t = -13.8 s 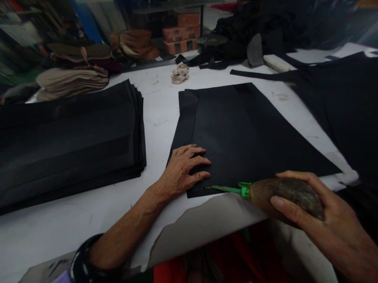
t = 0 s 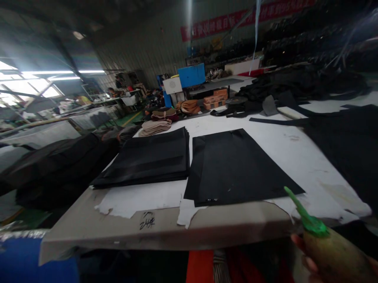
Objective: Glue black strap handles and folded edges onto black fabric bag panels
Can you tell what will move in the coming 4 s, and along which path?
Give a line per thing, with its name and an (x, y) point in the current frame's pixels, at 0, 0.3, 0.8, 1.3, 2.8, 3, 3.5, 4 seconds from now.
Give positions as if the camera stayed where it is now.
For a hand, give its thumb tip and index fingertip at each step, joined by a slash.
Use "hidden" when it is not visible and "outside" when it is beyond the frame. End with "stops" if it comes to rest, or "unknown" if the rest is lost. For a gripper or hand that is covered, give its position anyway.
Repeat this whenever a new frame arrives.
glue bottle with green nozzle: hidden hidden (158, 227) (122, 200) (125, 210) (126, 210) stops
crumpled beige rag: hidden hidden (143, 273) (118, 229) (125, 190) (120, 191) (136, 200) (137, 229)

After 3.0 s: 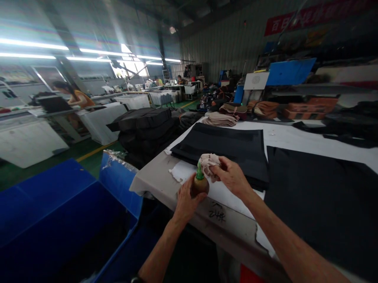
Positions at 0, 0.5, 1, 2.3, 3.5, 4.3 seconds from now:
crumpled beige rag: (210, 166) (217, 182) (208, 207) (214, 215) (223, 209) (234, 201)
left hand: (202, 193)/(195, 174) (202, 191)/(197, 173) (204, 190)/(197, 172) (203, 189)/(193, 172) (217, 215)/(214, 207) (214, 222)/(205, 207)
right hand: (212, 165)/(210, 163) (220, 181)/(216, 183) (220, 211)/(213, 214) (232, 224)/(221, 208) (271, 228)/(268, 233) (257, 228)/(251, 220)

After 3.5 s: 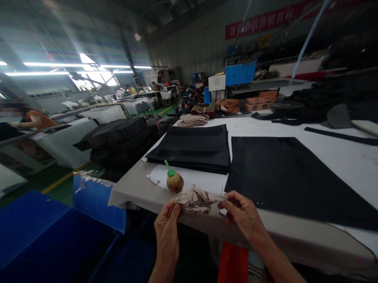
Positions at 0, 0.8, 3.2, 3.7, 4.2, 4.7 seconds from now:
crumpled beige rag: (198, 200) (205, 190) (155, 178) stops
black fabric strap: (237, 165) (237, 165) (237, 165) (238, 162) (248, 167) (249, 165)
left hand: (181, 202)/(182, 197) (179, 208)/(175, 199) (228, 187)/(230, 180) (224, 184)/(228, 179) (238, 184)/(244, 182) (251, 187)/(255, 185)
right hand: (220, 200)/(221, 205) (213, 203)/(209, 199) (307, 207)/(297, 201) (251, 171)/(241, 171) (262, 180)/(255, 179) (260, 187)/(255, 180)

